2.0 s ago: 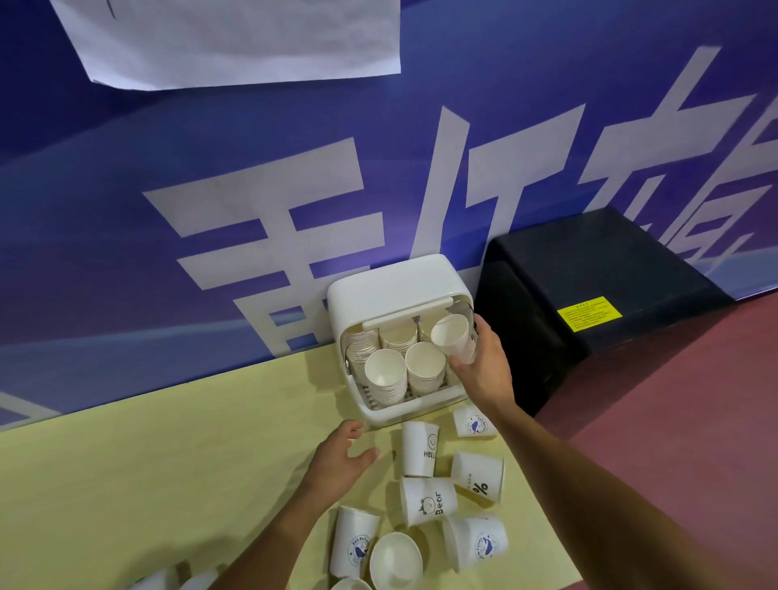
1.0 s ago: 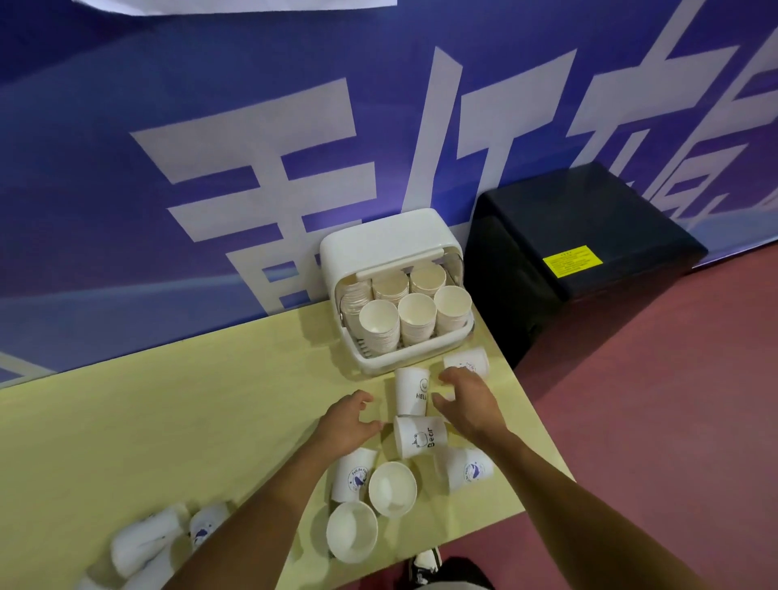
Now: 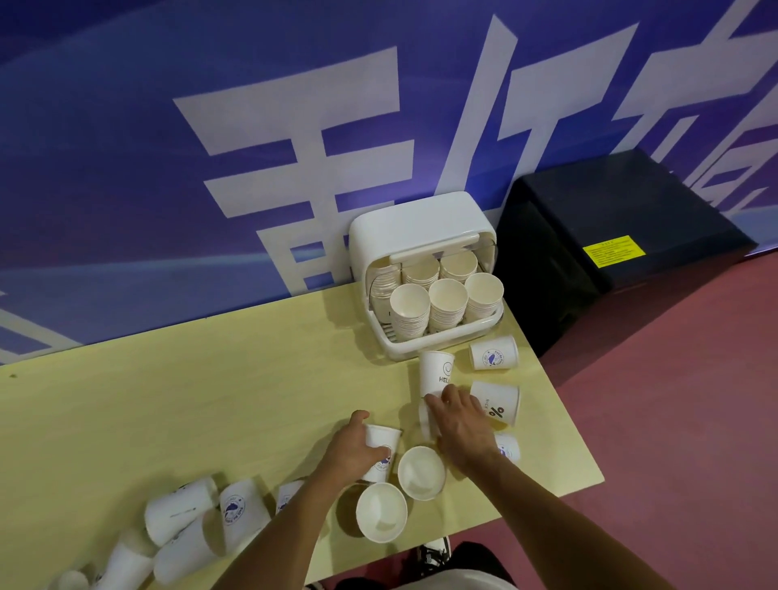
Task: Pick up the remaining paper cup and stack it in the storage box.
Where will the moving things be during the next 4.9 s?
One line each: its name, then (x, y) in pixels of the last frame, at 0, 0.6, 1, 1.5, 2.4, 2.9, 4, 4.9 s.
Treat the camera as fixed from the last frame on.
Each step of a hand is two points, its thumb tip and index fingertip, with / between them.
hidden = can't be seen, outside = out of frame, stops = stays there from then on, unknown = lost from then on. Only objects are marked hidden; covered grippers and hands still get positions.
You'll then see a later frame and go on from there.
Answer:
paper cup with bear print: (430, 420) (480, 283) (489, 274) (489, 285) hidden hidden hidden hidden
paper cup with blue logo: (381, 453) (394, 384) (399, 373) (408, 349) (487, 278) (490, 285) hidden hidden
left hand: (390, 451)/(366, 413) (401, 387)/(378, 352) (405, 375)/(384, 342) (415, 351)/(386, 325) (410, 372)/(396, 341) (389, 381)/(375, 356) (115, 555)/(99, 521) (117, 589)/(116, 538)
right hand: (441, 444)/(434, 411) (468, 297)/(495, 267) (473, 286)/(498, 259) (448, 330)/(452, 306) (477, 281)/(496, 265) (479, 287)/(513, 263) (189, 502)/(196, 461) (165, 534)/(169, 482)

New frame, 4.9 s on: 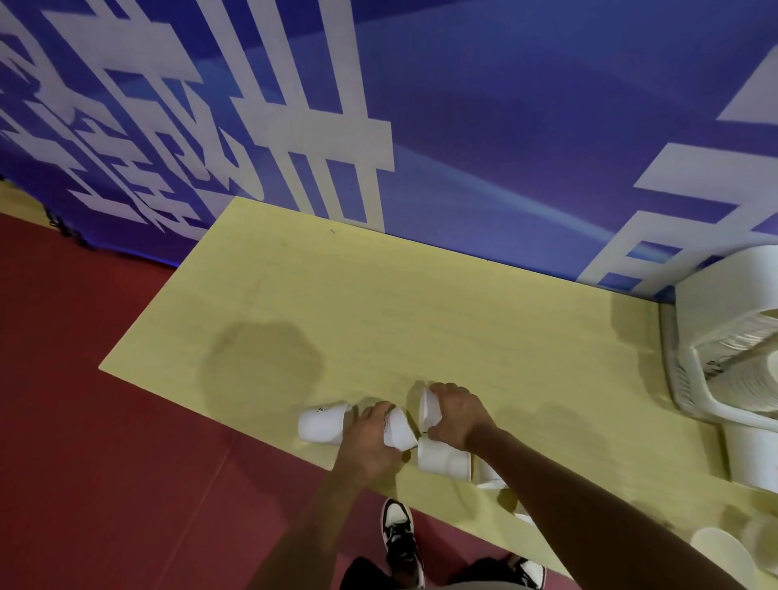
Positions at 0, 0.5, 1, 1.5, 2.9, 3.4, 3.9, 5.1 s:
white paper cup with small lettering: (430, 409) (476, 376) (706, 397) outside outside stops
white paper cup: (399, 429) (416, 383) (630, 389) outside outside outside outside hidden
left hand: (402, 450)/(391, 405) (423, 404)/(405, 367) (638, 408)/(622, 360) outside outside outside/(755, 399) (735, 433)/(707, 390) (393, 430)/(368, 404)
right hand: (429, 429)/(434, 387) (469, 400)/(481, 365) (700, 415)/(731, 390) outside outside outside outside (436, 423)/(438, 385)

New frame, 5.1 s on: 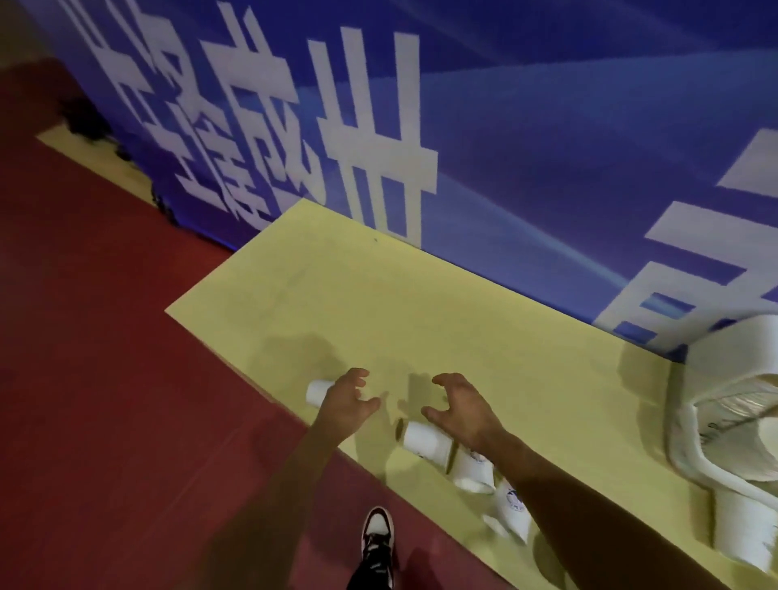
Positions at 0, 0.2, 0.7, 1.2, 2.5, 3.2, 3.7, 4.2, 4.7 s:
white paper cup: (321, 393) (328, 391) (337, 394) (351, 379) (729, 445) (712, 434) (689, 434) (740, 433) outside
white paper cup with printed logo: (428, 443) (428, 443) (416, 435) (420, 410) outside outside outside outside outside
left hand: (384, 404)/(369, 379) (357, 406)/(347, 382) (331, 406)/(337, 375) (349, 397)/(350, 363) (733, 473)/(716, 420) (722, 455)/(704, 406) (702, 453)/(686, 407) (764, 462)/(743, 409) (754, 481)/(747, 430)
right hand: (423, 408)/(433, 378) (396, 412)/(408, 382) (403, 448)/(413, 406) (403, 415)/(423, 384) outside outside outside outside outside

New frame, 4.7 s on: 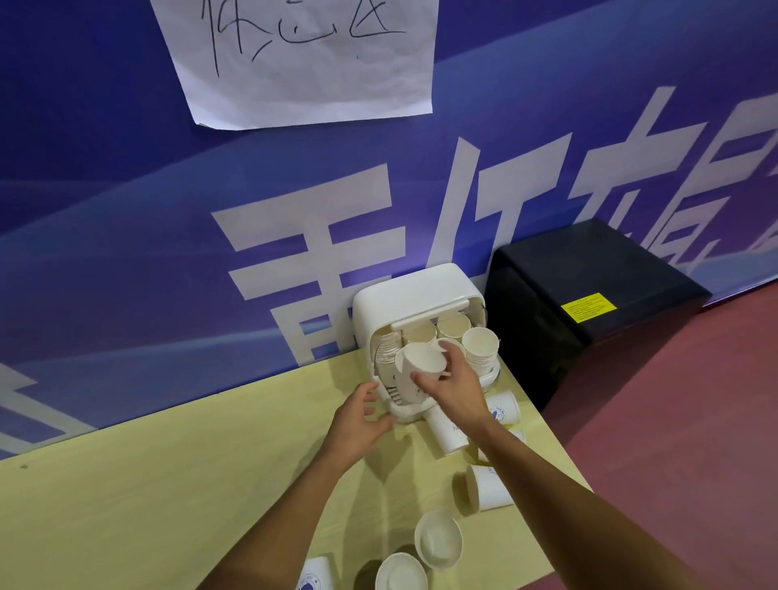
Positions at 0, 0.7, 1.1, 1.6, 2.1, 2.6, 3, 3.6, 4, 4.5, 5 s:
white paper cup: (421, 370) (449, 341) (447, 357) stops
paper cup with blue logo: outside outside outside outside outside outside (260, 578) (308, 455) (388, 397) (411, 381) (408, 392)
paper cup with blue logo: (315, 575) (315, 575) (315, 575) (315, 575) (315, 575) outside (319, 569) (370, 432) (452, 378) (490, 325) (479, 328)
left hand: (397, 416)/(380, 383) (383, 426)/(371, 405) (381, 428)/(370, 406) (352, 464)/(341, 441) (262, 569)/(249, 539) (273, 582)/(247, 558) (261, 568)/(237, 555) (311, 453)/(289, 431) (395, 403)/(363, 410) (419, 394)/(395, 378) (416, 409)/(399, 392)
right hand: (413, 376)/(438, 344) (442, 346)/(464, 319) (439, 365)/(460, 336) (386, 432)/(394, 403) (301, 555)/(305, 512) outside/(318, 550) (298, 565)/(325, 532) (367, 439)/(374, 441) (445, 385)/(470, 401) (478, 341)/(503, 319) (472, 349)/(495, 324)

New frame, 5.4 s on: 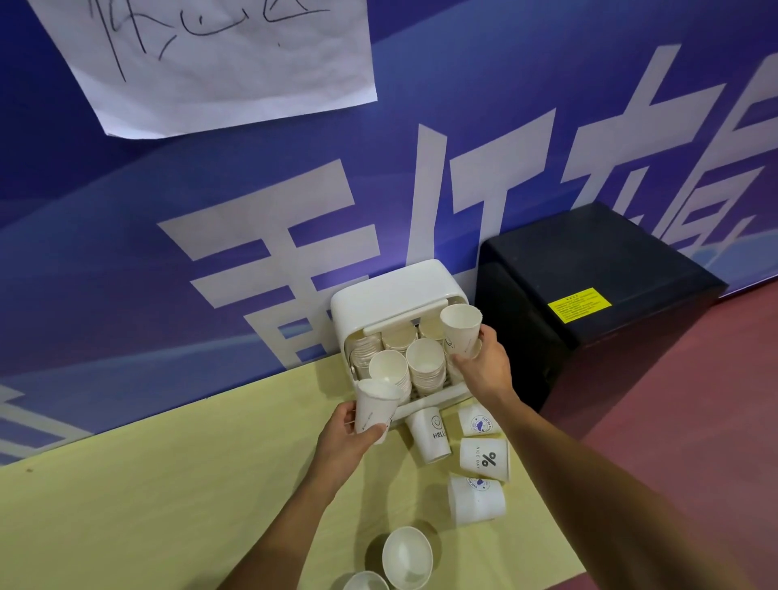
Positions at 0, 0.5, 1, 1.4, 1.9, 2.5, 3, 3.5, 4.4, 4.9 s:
paper cup with blue logo: (376, 408) (373, 413) (388, 390) (433, 341) (426, 350) (423, 358) stops
white paper cup: (407, 557) (407, 557) (407, 557) (407, 557) (407, 557) (407, 557) (407, 557) (407, 557) (398, 559) (399, 514)
white paper cup with dark print: (365, 583) (365, 583) (365, 583) (365, 583) (365, 583) (365, 583) (365, 583) (365, 583) outside (367, 566)
left hand: (384, 428)/(367, 407) (380, 432)/(365, 412) (395, 409)/(379, 389) (394, 420)/(375, 399) (372, 423)/(354, 405) (366, 433)/(351, 415) (382, 478)/(370, 455) (381, 526)/(372, 501) outside/(382, 558) outside/(374, 545)
right hand: (448, 357)/(475, 327) (453, 358)/(482, 331) (381, 392)/(397, 375) (419, 351)/(446, 325) (411, 361)/(439, 328) (422, 386)/(439, 360) (416, 464)/(429, 438) (407, 508)/(421, 481) outside/(405, 514) (387, 538)/(412, 478)

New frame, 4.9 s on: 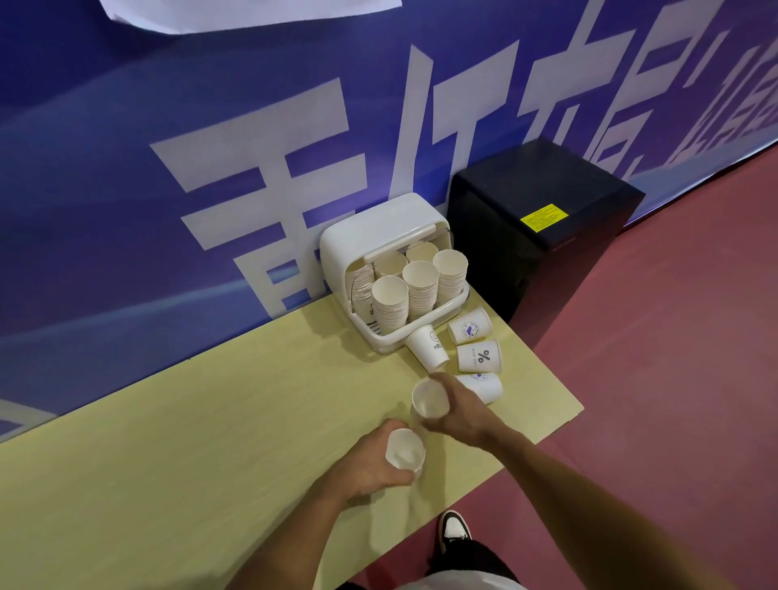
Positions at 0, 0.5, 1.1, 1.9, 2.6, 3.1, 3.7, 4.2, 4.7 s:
white paper cup: (430, 399) (455, 246) (454, 251) (466, 248) stops
white paper cup with dark print: (405, 451) (390, 365) (388, 323) (397, 306) (427, 249) (421, 274) stops
left hand: (418, 478)/(410, 431) (408, 374)/(387, 347) (407, 326)/(383, 305) (414, 302)/(386, 290) (387, 326)/(380, 329) (381, 336)/(372, 340) (378, 344)/(371, 348) (403, 343)/(394, 346) (446, 360)/(428, 354)
right hand: (421, 423)/(430, 376) (437, 261)/(459, 229) (438, 272)/(454, 240) (408, 330)/(404, 295) (422, 264)/(439, 221) (417, 284)/(433, 250) (421, 288)/(427, 270) (437, 308)/(434, 293) (489, 344)/(490, 327)

